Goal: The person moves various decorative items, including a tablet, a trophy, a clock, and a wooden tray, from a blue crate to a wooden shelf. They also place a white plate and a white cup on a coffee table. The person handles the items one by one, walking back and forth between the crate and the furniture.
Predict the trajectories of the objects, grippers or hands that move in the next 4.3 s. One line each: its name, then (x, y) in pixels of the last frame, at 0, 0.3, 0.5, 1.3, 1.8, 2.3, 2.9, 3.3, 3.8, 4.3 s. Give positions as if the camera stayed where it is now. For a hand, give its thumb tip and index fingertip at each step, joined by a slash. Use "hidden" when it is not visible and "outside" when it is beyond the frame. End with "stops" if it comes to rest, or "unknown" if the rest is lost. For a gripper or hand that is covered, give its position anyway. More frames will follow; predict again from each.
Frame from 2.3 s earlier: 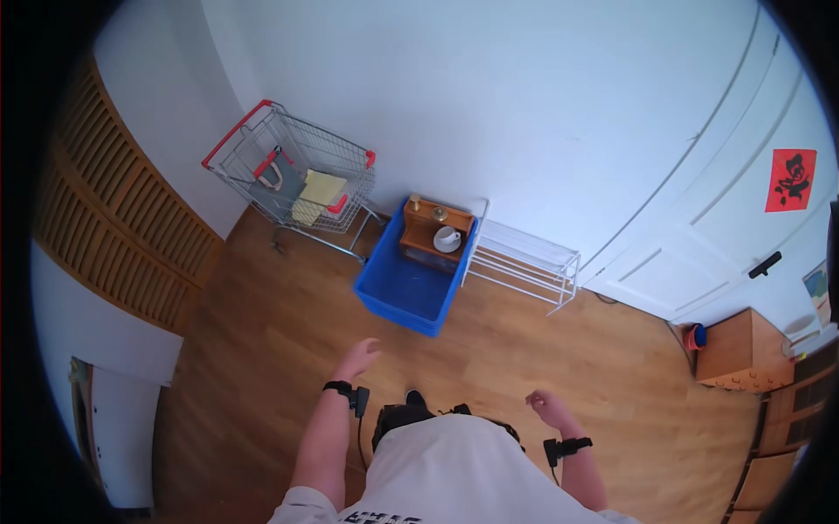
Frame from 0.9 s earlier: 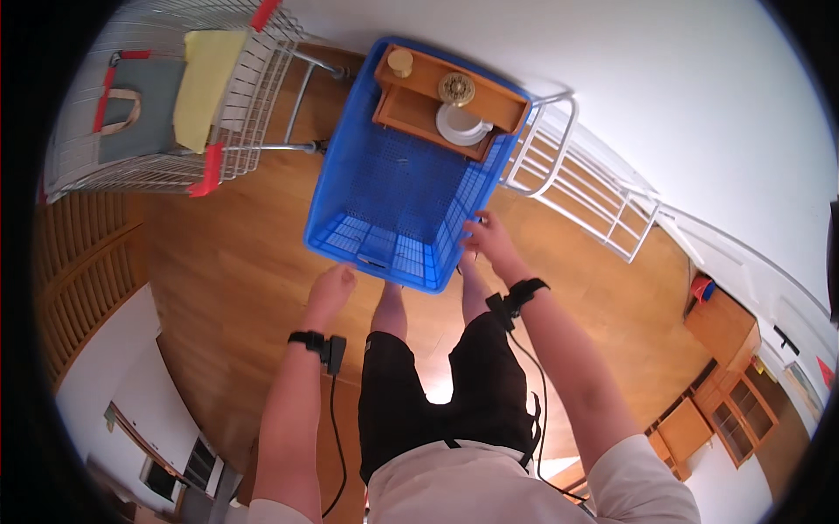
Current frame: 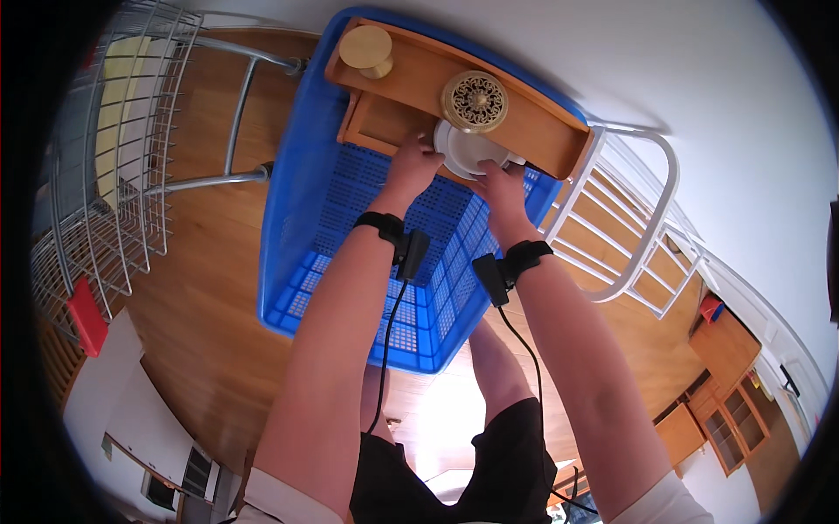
white cup: (477, 149) (481, 156) (480, 162) (411, 472) outside outside outside (387, 492) (432, 506) (435, 508)
white saucer: (459, 155) (458, 156) (450, 160) (427, 468) outside outside (566, 507) (572, 512) (550, 512) (539, 514)
left hand: (439, 156)/(425, 134) (450, 156)/(442, 144) (449, 163)/(439, 151) (390, 446)/(404, 424) outside/(490, 516) outside/(533, 518) (571, 495)/(575, 487) (581, 504)/(583, 498) (558, 507)/(559, 503) (545, 509)/(546, 505)
right hand: (482, 159)/(499, 153) (486, 169)/(490, 161) (486, 173)/(484, 169) (431, 474)/(443, 446) outside outside outside (388, 498)/(385, 495) (431, 510)/(429, 507) (436, 513)/(432, 508)

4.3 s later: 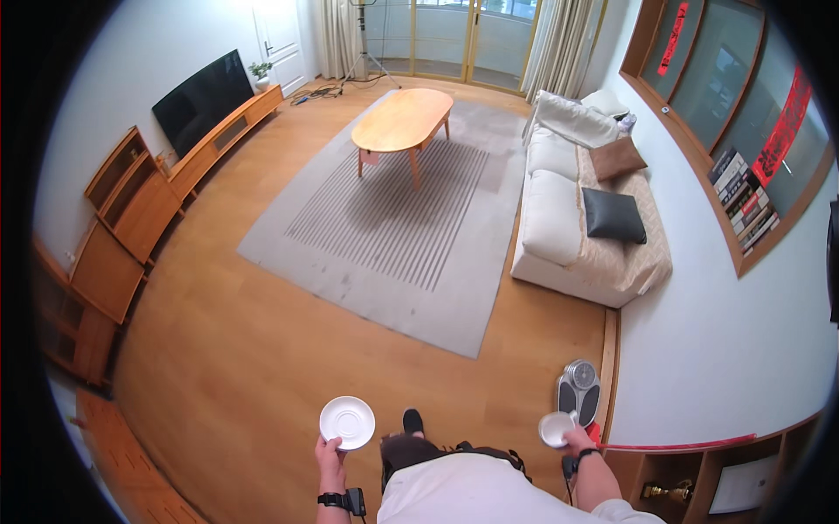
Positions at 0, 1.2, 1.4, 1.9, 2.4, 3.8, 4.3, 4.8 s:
white cup: (557, 430) (518, 257) (524, 285) (535, 227) (541, 182) (519, 118) (535, 122) (526, 116)
white saucer: (347, 422) (361, 245) (373, 209) (420, 133) (404, 138) (429, 109) stops
left hand: (338, 438)/(332, 424) (353, 258)/(347, 258) (365, 227)/(361, 224) (410, 148)/(407, 146) (398, 151)/(391, 153) (428, 118)/(421, 122) (425, 120)/(418, 124) (422, 120)/(414, 121)
right hand: (562, 437)/(560, 422) (530, 253)/(525, 245) (532, 282)/(529, 278) (538, 263)/(538, 265) (548, 176)/(544, 178) (522, 114)/(518, 117) (537, 118)/(533, 122) (528, 113)/(525, 116)

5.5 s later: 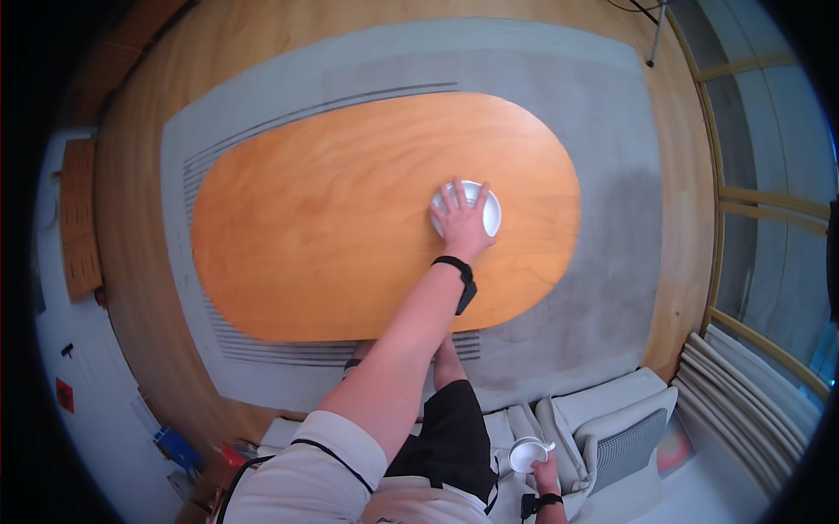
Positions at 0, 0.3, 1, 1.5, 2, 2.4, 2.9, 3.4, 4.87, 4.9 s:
white cup: (528, 456) (531, 449) (497, 371) (404, 312) (393, 315) (367, 288) (225, 280) (248, 257) (276, 208) (276, 208)
white cup: hidden hidden (481, 359) (395, 292) (391, 295) (443, 285) (507, 220) (520, 215) hidden hidden
white saucer: (467, 211) (419, 211) (255, 243) (245, 250) stops
left hand: (492, 240)/(487, 184) (458, 237)/(432, 179) (288, 252)/(255, 220) (377, 339)/(367, 279) (405, 336)/(386, 285) (385, 315)/(357, 260) (246, 284)/(216, 270) (272, 265)/(239, 241) (399, 447)/(399, 440) (388, 445)/(389, 438)
right hand: (534, 464)/(539, 447) (537, 456)/(543, 437) (505, 382)/(506, 353) (419, 315)/(418, 284) (413, 303)/(413, 284) (464, 287)/(463, 265) (517, 240)/(526, 221) (530, 273)/(542, 258) (314, 291)/(321, 289) (309, 296)/(316, 292)

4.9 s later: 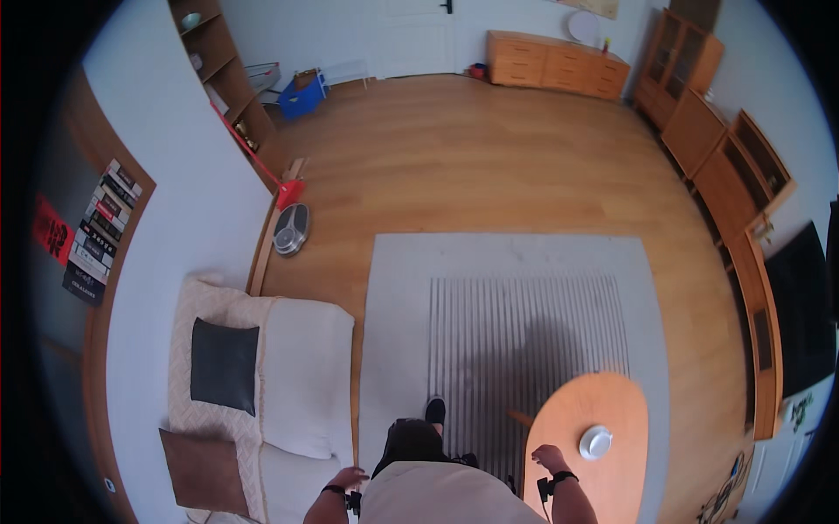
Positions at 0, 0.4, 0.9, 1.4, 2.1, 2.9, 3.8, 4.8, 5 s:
left hand: (365, 481)/(364, 476) (367, 333)/(365, 329) (351, 345)/(345, 345) (370, 299)/(371, 298) (327, 198)/(325, 200) (342, 157)/(342, 162) (331, 126)/(330, 129) (309, 91)/(309, 94) (313, 95)/(311, 99)
right hand: (533, 454)/(532, 456) (543, 420)/(543, 425) (550, 341)/(554, 344) (479, 205)/(480, 209) (474, 164)/(474, 169) (434, 115)/(434, 116) (389, 77)/(389, 78) (386, 69)/(387, 71) (371, 63)/(372, 64)

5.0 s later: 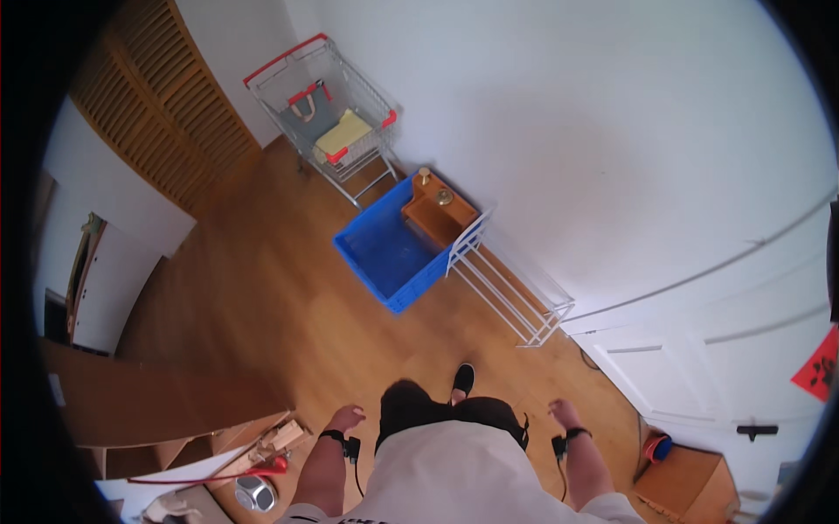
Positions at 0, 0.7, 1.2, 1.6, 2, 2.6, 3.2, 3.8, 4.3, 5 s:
round brass incense burner: (444, 196) (444, 196) (444, 196) (441, 200) (437, 206) (476, 302) (502, 313) (405, 401) (317, 445) (185, 472)
small brass pedestal ornament: (423, 174) (423, 174) (423, 174) (427, 176) (427, 176) (362, 290) (348, 459) outside outside (193, 505)
left hand: (364, 417)/(362, 410) (396, 258)/(395, 250) (416, 190)/(414, 176) (427, 183)/(426, 173) (428, 183)/(425, 174) (367, 292)/(363, 284) (354, 452)/(344, 447) outside outside (204, 507)/(196, 502)
right hand: (549, 408)/(548, 406) (465, 233)/(467, 223) (450, 212)/(445, 197) (449, 207)/(437, 201) (444, 220)/(436, 203) (486, 317)/(471, 299) (512, 328)/(496, 306) (419, 407)/(401, 386) (332, 448)/(320, 429) (200, 470)/(182, 454)

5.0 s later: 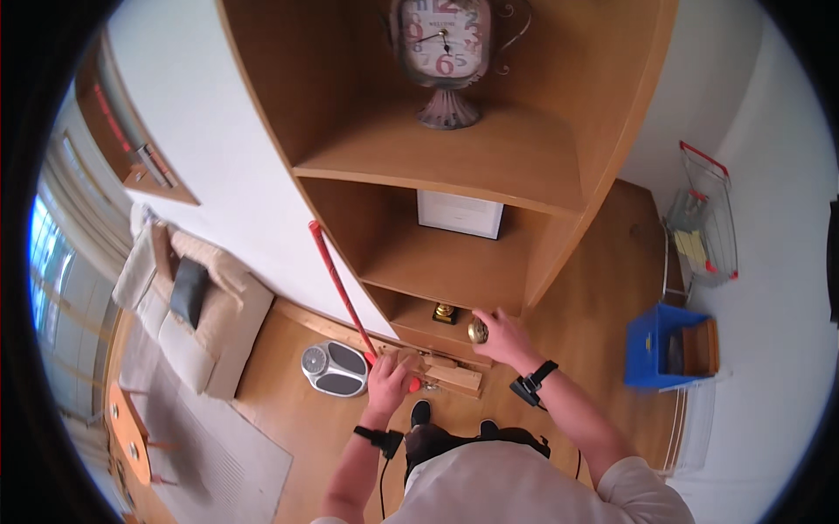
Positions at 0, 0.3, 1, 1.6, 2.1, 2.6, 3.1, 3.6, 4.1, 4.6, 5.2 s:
round brass incense burner: (478, 331) (490, 289) (508, 270) (508, 269) (508, 269) (508, 269) (508, 269) hidden hidden hidden hidden
small brass pedestal ornament: (406, 358) (397, 262) (392, 242) (392, 246) (393, 236) (393, 236) (393, 236) (393, 236) (393, 236) (393, 236) hidden
left hand: (406, 371)/(412, 358) (401, 276)/(404, 261) (393, 243)/(393, 233) (393, 244)/(391, 231) (394, 276)/(387, 257) (384, 410)/(387, 411) (486, 448)/(488, 448) (550, 492)/(554, 490) (564, 464)/(563, 462) (596, 450)/(595, 449) (650, 391)/(646, 389)
right hand: (479, 345)/(479, 311) (489, 307)/(504, 278) (503, 288)/(529, 267) (502, 292)/(530, 273) (494, 462)/(499, 459) outside outside outside outside outside outside/(639, 523)

